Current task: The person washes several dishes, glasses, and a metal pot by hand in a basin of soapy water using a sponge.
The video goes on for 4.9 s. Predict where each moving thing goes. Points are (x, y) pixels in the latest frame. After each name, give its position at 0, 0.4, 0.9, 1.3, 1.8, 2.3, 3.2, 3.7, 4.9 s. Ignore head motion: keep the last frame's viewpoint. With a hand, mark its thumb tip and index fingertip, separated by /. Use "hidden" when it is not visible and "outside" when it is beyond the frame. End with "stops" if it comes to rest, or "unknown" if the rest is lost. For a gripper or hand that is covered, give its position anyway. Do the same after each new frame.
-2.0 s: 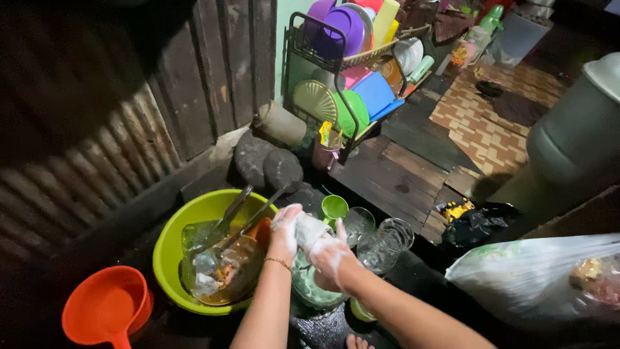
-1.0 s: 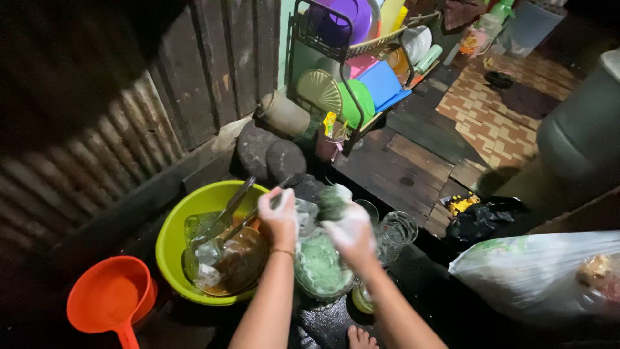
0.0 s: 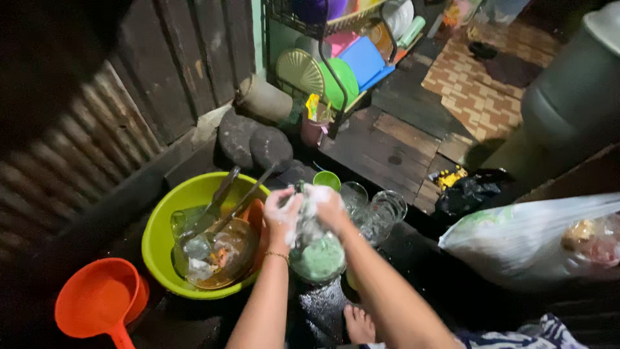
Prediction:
small clear drinking glass: (306, 223) (295, 224) (292, 227) (292, 221) (298, 214) (308, 205) (301, 211) (303, 206) (299, 212)
green soapy scouring sponge: (308, 198) (292, 230) (291, 235) (296, 219) (314, 203) (322, 187) (311, 209) (309, 201) (315, 217)
left hand: (299, 200)/(293, 194) (291, 203)/(294, 200) (292, 201)/(294, 201) (284, 197)/(286, 194) (290, 187)/(293, 188) (312, 210)/(303, 189) (291, 204)/(292, 194) (293, 203)/(295, 196) (276, 193)/(282, 195)
right hand: (307, 199)/(304, 199) (306, 246)/(292, 233) (302, 232)/(288, 221) (313, 212)/(303, 200) (317, 212)/(319, 193) (331, 197)/(330, 173) (309, 218)/(307, 211) (307, 213)/(305, 205) (315, 215)/(320, 204)

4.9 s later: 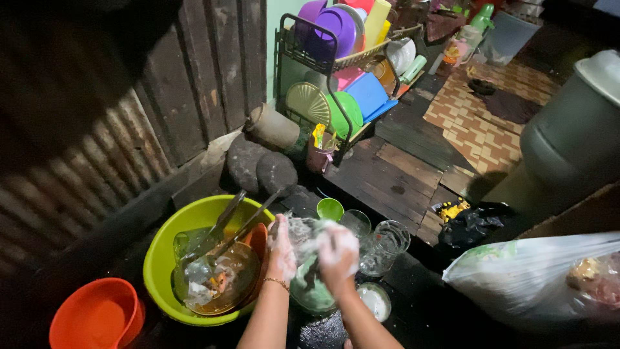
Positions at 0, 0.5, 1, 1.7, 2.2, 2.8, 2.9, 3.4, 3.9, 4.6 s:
small clear drinking glass: (303, 236) (307, 242) (305, 249) (304, 248) (306, 248) (305, 250) (307, 252) (311, 250) (300, 247) (303, 245)
green soapy scouring sponge: (320, 240) (320, 237) (313, 245) (315, 241) (316, 243) (318, 243) (316, 242) (326, 236) (312, 236) (319, 260)
left hand: (281, 215)/(287, 218) (299, 215)/(308, 222) (304, 216)/(309, 226) (304, 211)/(308, 223) (304, 214)/(309, 228) (304, 213)/(312, 224) (307, 212)/(316, 226) (307, 213)/(314, 220) (297, 219)/(296, 215) (287, 224)/(291, 222)
right hand: (320, 238)/(325, 228) (316, 246)/(316, 228) (323, 250)/(318, 237) (323, 258)/(323, 236) (327, 260)/(322, 240) (324, 258)/(318, 236) (328, 258)/(319, 241) (327, 229)/(327, 219) (309, 243)/(310, 222) (317, 249)/(323, 228)

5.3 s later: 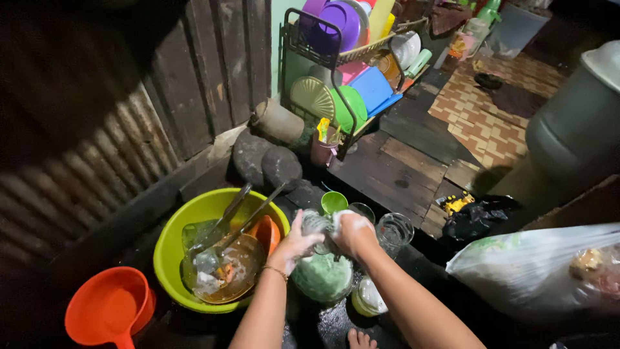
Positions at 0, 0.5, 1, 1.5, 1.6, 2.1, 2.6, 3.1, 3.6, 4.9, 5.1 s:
small clear drinking glass: (316, 231) (306, 236) (305, 260) (294, 299) (294, 302) (294, 312) stops
green soapy scouring sponge: (332, 236) (317, 255) (319, 273) (313, 297) (313, 297) (309, 285) (299, 263) (261, 224) (258, 208) (243, 228) (245, 227)
metal tongs: (231, 209) (231, 209) (231, 209) (231, 209) (231, 209) (231, 209) (231, 209) (231, 209) (234, 203) (248, 215) (248, 215)
left hand: (319, 236)/(299, 212) (299, 237)/(299, 245) (295, 251)/(299, 264) (291, 277)/(293, 284) (289, 280)/(292, 289) (286, 283)/(288, 283) (286, 273)/(288, 278) (240, 232)/(244, 232) (225, 223)/(227, 218) (198, 231)/(204, 235) (209, 229)/(210, 230)
right hand: (335, 233)/(341, 230) (312, 240)/(317, 238) (323, 244)/(317, 244) (315, 272)/(309, 273) (313, 275)/(308, 274) (312, 270)/(308, 272) (302, 243)/(297, 245) (269, 202)/(258, 208) (272, 183)/(253, 191) (246, 203)/(238, 212) (250, 203)/(242, 211)

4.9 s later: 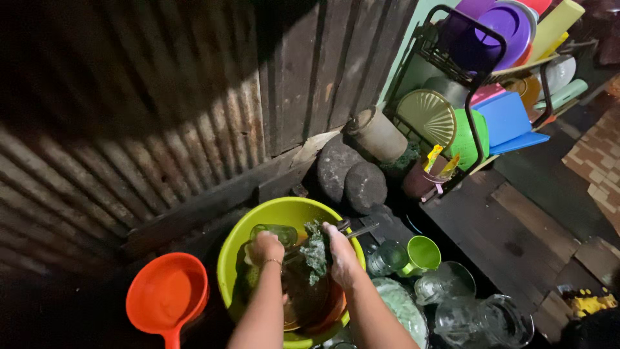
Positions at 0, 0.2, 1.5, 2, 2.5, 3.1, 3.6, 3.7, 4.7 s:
green soapy scouring sponge: (315, 250) (317, 249) (323, 289) (331, 286) (311, 274) (316, 304) (384, 285) (386, 290) (399, 317)
clear glass mug with handle: (274, 236) (277, 231) (304, 262) (292, 286) (300, 288) (333, 278) (359, 317) (359, 316) (374, 292)
left hand: (265, 234)/(270, 238) (277, 235)/(277, 236) (288, 245)/(286, 244) (277, 256)/(295, 262) (302, 265)/(318, 269) (324, 275)/(343, 274) (367, 335)/(369, 285) (367, 335)/(369, 285) (351, 254)/(372, 267)
right hand: (325, 224)/(314, 230) (329, 224)/(318, 230) (325, 253)/(310, 256) (321, 275)/(319, 272) (310, 300)/(311, 284) (324, 334)/(325, 324) (386, 302)/(381, 282) (392, 313)/(383, 288) (398, 335)/(401, 310)

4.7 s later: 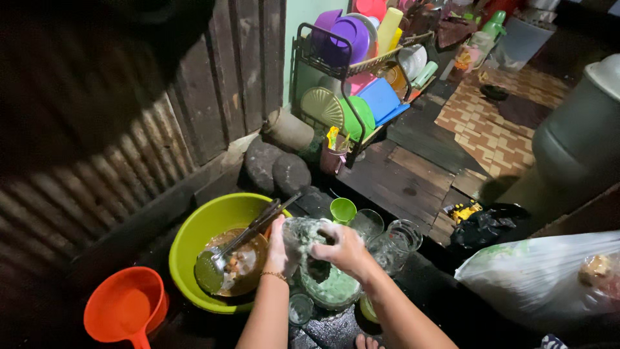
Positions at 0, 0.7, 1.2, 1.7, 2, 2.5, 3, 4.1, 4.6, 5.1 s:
green soapy scouring sponge: (315, 238) (323, 221) (317, 237) (319, 234) (318, 229) (316, 226) (318, 222) (316, 234) (322, 223) (320, 230)
clear glass mug with handle: (303, 238) (317, 219) (308, 225) (310, 225) (311, 223) (311, 220) (310, 219) (303, 220) (316, 220) (307, 221)
left hand: (280, 215)/(298, 220) (296, 208)/(310, 204) (289, 202)/(300, 204) (293, 203)/(294, 205) (288, 204)/(293, 206) (292, 199)/(298, 201) (287, 202)/(294, 203) (280, 201)/(292, 201) (300, 198)/(302, 199) (286, 203)/(294, 205)
right hand: (315, 249)/(317, 235) (325, 234)/(325, 230) (317, 267)/(314, 254) (312, 264)/(308, 247) (308, 244)/(305, 229) (323, 254)/(316, 235) (310, 242)/(311, 224) (311, 253)/(315, 230) (317, 250)/(304, 225) (313, 243)/(314, 228)

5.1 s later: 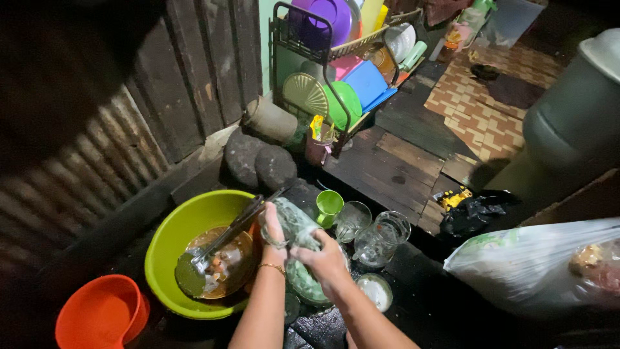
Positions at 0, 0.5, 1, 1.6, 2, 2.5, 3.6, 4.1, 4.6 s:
green soapy scouring sponge: (303, 236) (319, 215) (315, 208) (309, 202) (311, 223) (320, 234) (293, 239) (326, 239) (323, 238)
clear glass mug with handle: (293, 222) (294, 219) (304, 228) (309, 240) (299, 234) (292, 233) (308, 238) (297, 227) (300, 228)
left hand: (269, 204)/(278, 205) (283, 200)/(272, 197) (287, 207)/(284, 205) (292, 216)/(291, 210) (290, 213)/(289, 213) (276, 208)/(278, 207) (282, 209)/(281, 221) (269, 208)/(276, 211) (277, 204)/(283, 208)
right hand: (296, 251)/(298, 233) (320, 232)/(323, 206) (313, 200)/(314, 202) (311, 196)/(309, 197) (303, 240)/(304, 226) (322, 222)/(322, 218) (313, 274)/(292, 255) (320, 240)/(327, 227) (323, 235)/(329, 228)

